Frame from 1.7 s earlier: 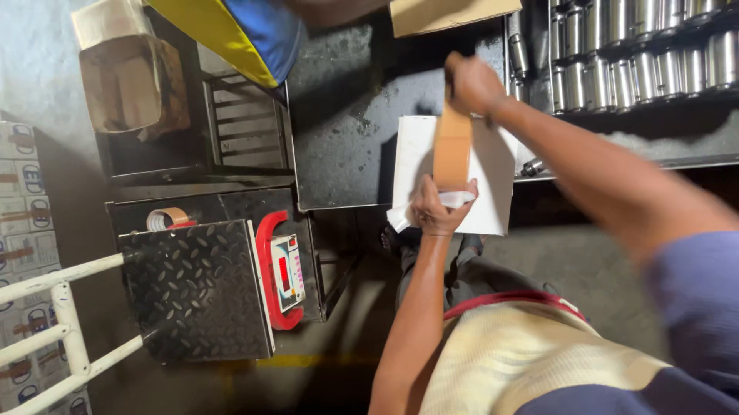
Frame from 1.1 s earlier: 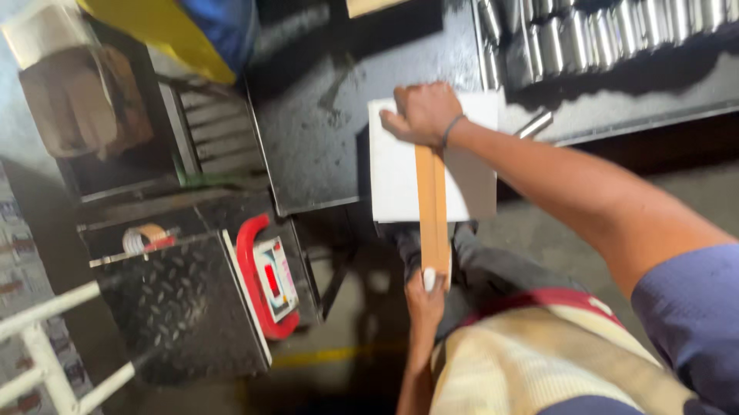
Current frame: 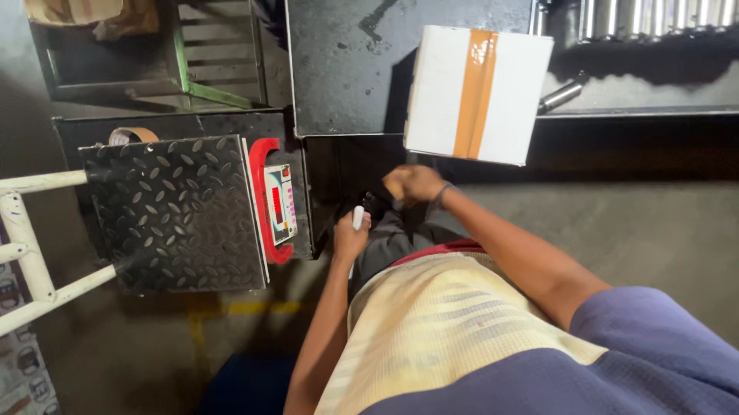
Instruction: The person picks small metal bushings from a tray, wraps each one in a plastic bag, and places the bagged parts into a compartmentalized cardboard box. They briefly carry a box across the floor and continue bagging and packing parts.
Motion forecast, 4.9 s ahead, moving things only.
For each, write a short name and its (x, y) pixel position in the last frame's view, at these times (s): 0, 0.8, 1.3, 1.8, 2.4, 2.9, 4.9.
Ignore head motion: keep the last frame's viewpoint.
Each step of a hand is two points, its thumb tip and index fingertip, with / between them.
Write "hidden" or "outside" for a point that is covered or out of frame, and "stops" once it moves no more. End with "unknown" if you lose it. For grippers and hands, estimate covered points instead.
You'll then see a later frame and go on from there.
white ET carton sealed with brown tape: (477, 96) (456, 115) (211, 201) (199, 182) (355, 227) (634, 346) outside
roll of brown packing tape: (397, 183) (224, 84) stops
rolled bundle of plastic bags: (358, 219) (407, 182) (250, 270) (184, 280) (380, 269) (675, 290) outside
left hand: (371, 213)/(369, 210) (408, 176)/(421, 182) (258, 262)/(247, 260) (183, 265)/(172, 268) (377, 260)/(372, 251) (670, 306)/(645, 297) outside
right hand: (387, 178)/(389, 179) (503, 19)/(490, 33) (143, 120)/(156, 120) (155, 105)/(146, 92) (271, 232)/(272, 235) (636, 414)/(639, 406) unknown

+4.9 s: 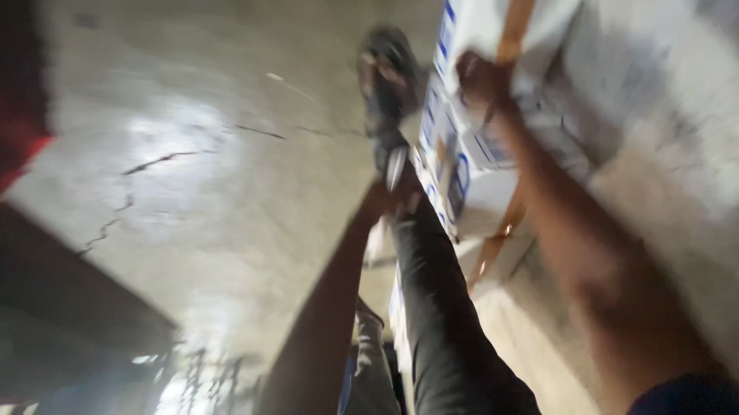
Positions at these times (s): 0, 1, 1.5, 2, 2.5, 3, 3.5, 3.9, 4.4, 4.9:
rolled bundle of plastic bags: (396, 173) outside outside outside outside outside outside outside outside outside
left hand: (424, 167)/(413, 183) outside outside outside outside outside outside outside outside outside

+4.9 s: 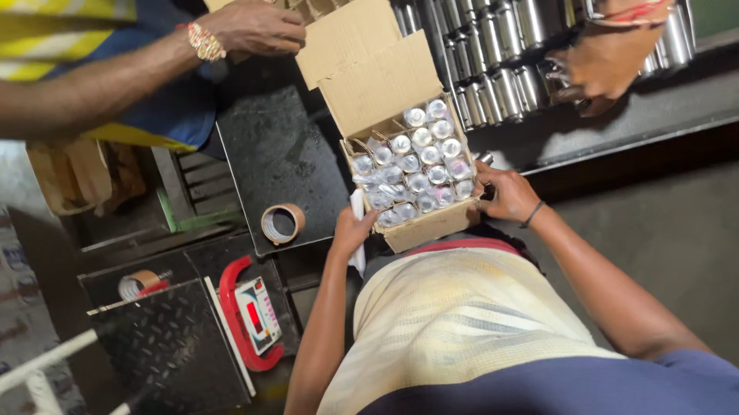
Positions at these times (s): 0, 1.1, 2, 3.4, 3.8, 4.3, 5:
rolled bundle of plastic bags: (357, 225) (357, 200) (372, 236) (396, 183) (373, 210) (378, 239) (383, 197)
shiny steel bushing: hidden hidden hidden (461, 154) (408, 206) (358, 138) (356, 142)
small clear plastic bag: hidden hidden hidden (410, 157) (401, 198) (358, 138) (356, 142)
left hand: (375, 209)/(368, 208) (366, 188)/(353, 179) (366, 215)/(375, 206) (411, 180)/(407, 172) (366, 179)/(371, 178) (372, 212)/(380, 207) (401, 173)/(402, 173)
right hand: (470, 204)/(480, 192) (366, 154)/(388, 139) (358, 157)/(374, 142) (482, 148)/(468, 150) (413, 174)/(402, 170) (354, 127)/(369, 106) (431, 176)/(435, 168)

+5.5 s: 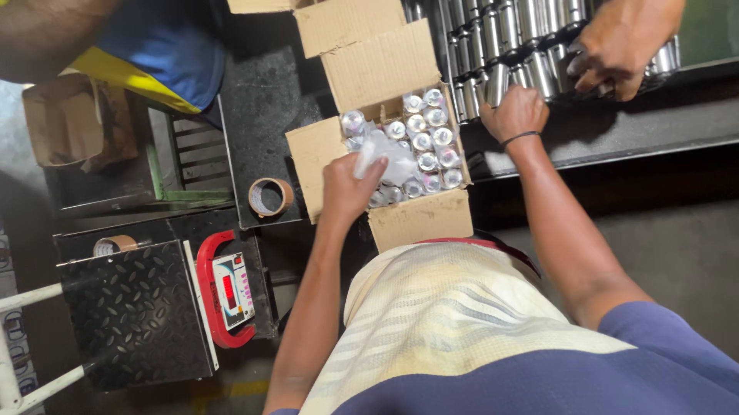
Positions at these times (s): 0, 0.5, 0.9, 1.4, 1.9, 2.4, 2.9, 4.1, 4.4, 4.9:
rolled bundle of plastic bags: (367, 158) (378, 180) (364, 218) (375, 198) (409, 189) (392, 162) (405, 158) (349, 125) (346, 108) (355, 113)
white compartmented carton of bushings: (403, 146) (403, 146) (403, 146) (403, 146) (403, 146) (403, 146) (403, 146) (413, 146) (417, 150) (418, 154)
shiny steel bushing: (497, 86) (403, 166) (376, 115) stops
shiny steel bushing: hidden hidden hidden hidden (589, 59) (585, 59) (526, 94) (389, 109) (388, 110) (378, 125)
small clear plastic bag: (395, 163) (398, 167) (376, 115) stops
small clear plastic bag: hidden hidden hidden hidden (444, 203) (447, 171) (451, 163) (376, 111) (379, 111) (372, 127)
left hand: (380, 160)/(372, 164) (388, 155)/(390, 158) (361, 183)/(364, 191) (381, 174)/(387, 165) (421, 168)/(415, 164) (410, 162)/(403, 168) (422, 152)/(419, 157) (360, 122)/(346, 120) (369, 118)/(351, 118) (368, 125)/(347, 105)
right hand: (491, 104)/(513, 100) (415, 161)/(408, 149) (369, 116)/(372, 105) (388, 138)/(396, 122) (437, 185)/(437, 152) (548, 86)/(580, 78) (539, 115)/(547, 125) (405, 103)/(405, 92) (397, 110)/(403, 101) (390, 107)/(393, 98)

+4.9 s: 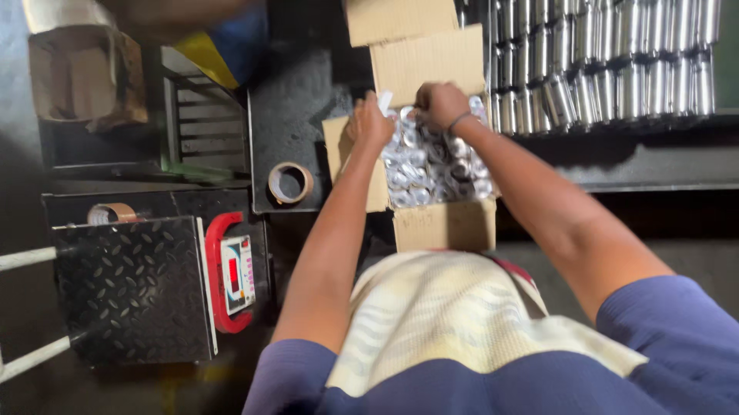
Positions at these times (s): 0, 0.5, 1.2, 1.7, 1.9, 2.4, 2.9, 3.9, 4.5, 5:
roll of brown packing tape: (290, 183) (290, 183) (290, 183) (290, 183) (290, 183) (290, 183) (290, 183) (415, 174) (413, 167) (415, 166)
rolled bundle of plastic bags: (381, 106) (370, 237) (392, 220) (315, 174) (311, 177) (367, 204) (356, 211) (371, 222) stops
white compartmented carton of bushings: (438, 156) (443, 154) (439, 144) (400, 189) (396, 192) (408, 195) stops
shiny steel bushing: (426, 121) (420, 140) (420, 140) (420, 140) hidden hidden hidden hidden hidden hidden
small clear plastic bag: (425, 122) (420, 140) (420, 140) (420, 140) hidden hidden hidden hidden hidden hidden
left hand: (393, 120)/(374, 98) (402, 245)/(388, 230) (408, 188)/(407, 202) (357, 189)/(292, 156) (348, 199)/(279, 163) (390, 194)/(393, 160) (388, 190)/(381, 169) (417, 208)/(408, 185) (417, 207)/(408, 177) (419, 205)/(409, 176)
right hand: (418, 105)/(423, 97) (488, 218)/(482, 204) (507, 178)/(500, 183) (442, 126)/(458, 101) (407, 227)/(415, 192) (428, 238)/(436, 202) (414, 208)/(417, 159) (431, 195)/(434, 164) (416, 177)/(413, 169) (425, 181)/(418, 174)

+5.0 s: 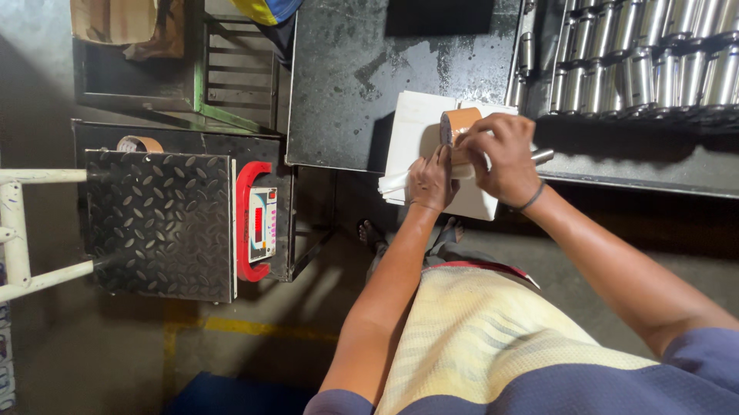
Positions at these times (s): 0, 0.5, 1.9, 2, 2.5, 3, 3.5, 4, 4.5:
roll of brown packing tape: (461, 131) (460, 131) (444, 239) (426, 252) (368, 222) (328, 139) stops
rolled bundle of plastic bags: (402, 182) (402, 180) (434, 249) (423, 253) (378, 237) (380, 218) (360, 247) (206, 298) (179, 308)
white compartmented carton of bushings: (448, 156) (448, 156) (448, 156) (448, 156) (448, 156) (460, 165) (369, 171) (183, 221) (186, 213)
left hand: (452, 177)/(447, 145) (453, 175)/(450, 146) (466, 235)/(451, 219) (444, 236)/(433, 222) (390, 221)/(375, 216) (386, 184)/(380, 179) (354, 244)/(367, 242) (197, 287)/(203, 291) (151, 292)/(152, 278)
right hand: (470, 147)/(464, 139) (468, 156)/(465, 146) (403, 106)/(419, 105) (408, 105)/(422, 104) (416, 99)/(425, 96) (515, 113)/(513, 111) (370, 74)/(371, 91) (136, 119)/(147, 133) (147, 126)/(157, 140)

